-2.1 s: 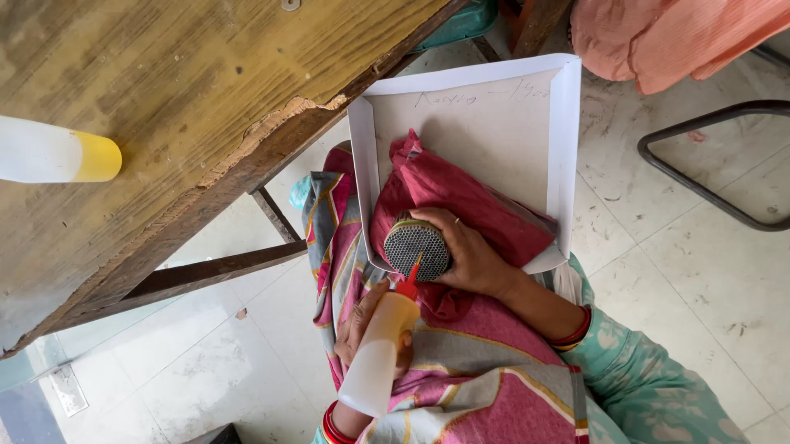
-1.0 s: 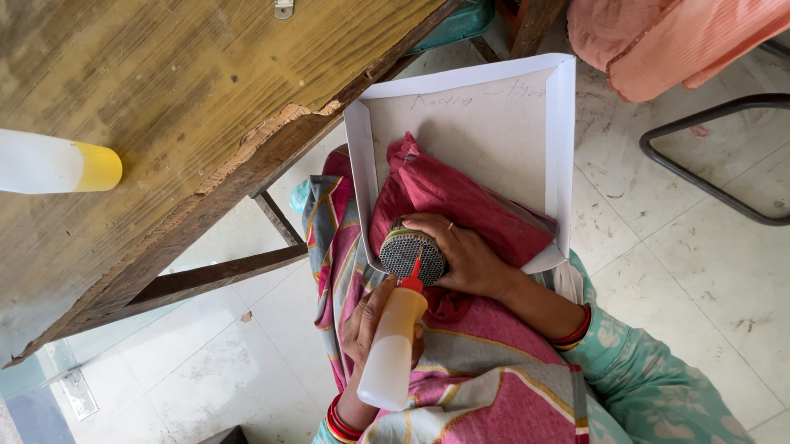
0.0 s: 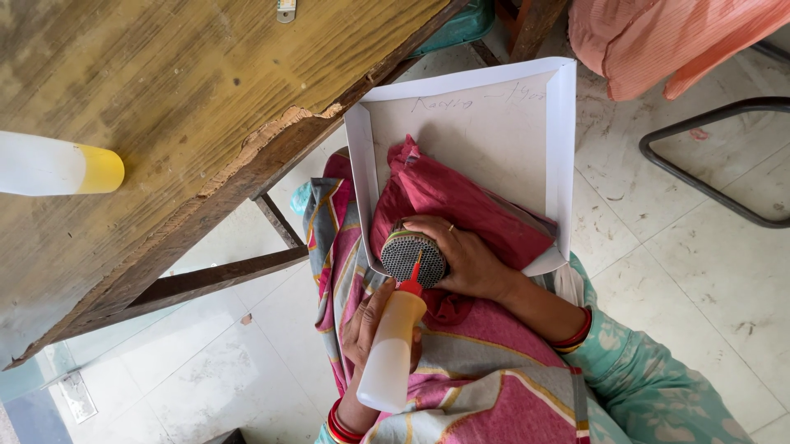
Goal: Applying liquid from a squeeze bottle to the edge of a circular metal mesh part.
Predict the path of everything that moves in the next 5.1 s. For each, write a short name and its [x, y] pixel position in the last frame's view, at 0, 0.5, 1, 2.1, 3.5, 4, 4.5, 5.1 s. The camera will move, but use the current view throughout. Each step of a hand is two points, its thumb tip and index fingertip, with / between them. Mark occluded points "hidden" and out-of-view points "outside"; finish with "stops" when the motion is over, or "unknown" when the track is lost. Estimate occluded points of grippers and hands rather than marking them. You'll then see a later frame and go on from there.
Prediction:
left hand: [417, 316]/[388, 283] [418, 317]/[392, 287] [416, 315]/[390, 286] [415, 314]/[393, 289] [413, 321]/[391, 295] [412, 321]/[384, 290] [414, 322]/[385, 289] [409, 327]/[392, 303]

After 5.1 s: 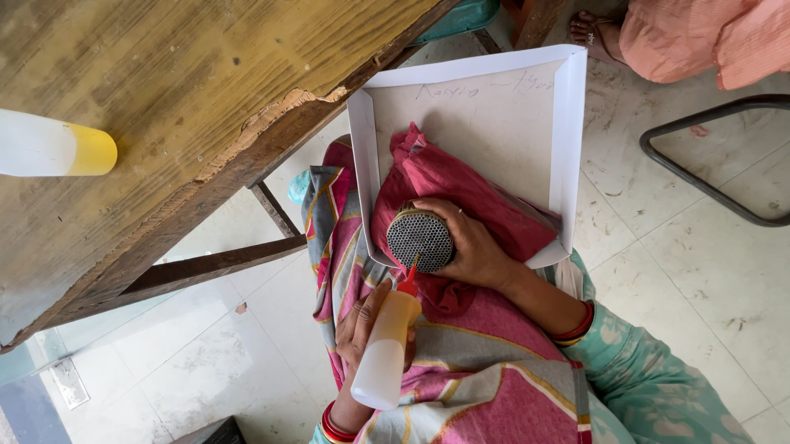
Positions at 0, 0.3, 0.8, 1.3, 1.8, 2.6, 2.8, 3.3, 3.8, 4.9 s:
squeeze bottle with red nozzle: [386, 347] [387, 342] [387, 342] [385, 343] [384, 344] [380, 351] [380, 351] [385, 351] [399, 347] [411, 337]
left hand: [412, 320]/[394, 295] [412, 315]/[389, 287] [411, 314]/[388, 287] [411, 314]/[387, 289] [409, 315]/[388, 290] [408, 325]/[385, 298] [406, 323]/[386, 297] [414, 324]/[391, 300] [431, 323]/[403, 282] [437, 308]/[418, 284]

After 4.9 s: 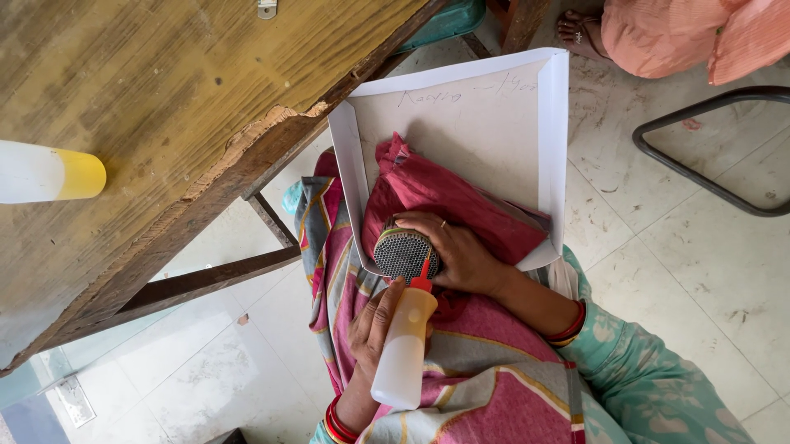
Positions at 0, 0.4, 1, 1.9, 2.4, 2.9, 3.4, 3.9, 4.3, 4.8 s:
squeeze bottle with red nozzle: [405, 345] [402, 352] [403, 354] [408, 350] [407, 354] [405, 354] [385, 352] [392, 340] stops
left hand: [431, 315]/[410, 292] [426, 320]/[394, 287] [430, 323]/[398, 289] [435, 322]/[410, 291] [433, 322]/[412, 297] [433, 326]/[406, 294] [415, 325]/[384, 285] [417, 308]/[382, 279] stops

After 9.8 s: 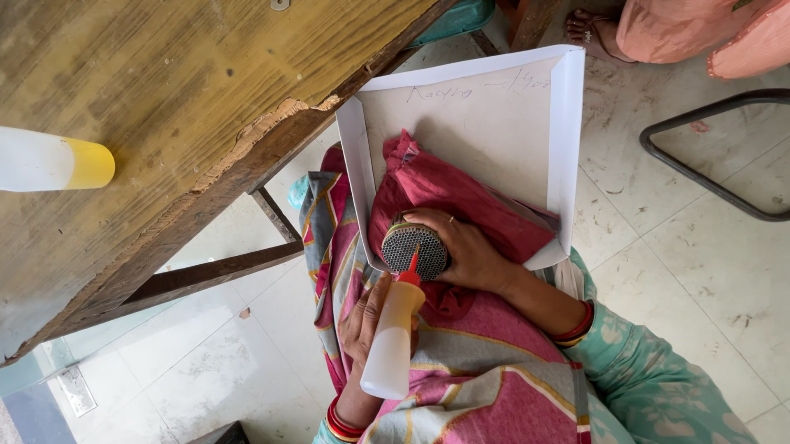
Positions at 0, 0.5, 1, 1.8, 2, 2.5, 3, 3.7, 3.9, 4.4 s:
left hand: [414, 307]/[395, 284] [415, 311]/[392, 283] [414, 309]/[393, 286] [417, 312]/[383, 279] stops

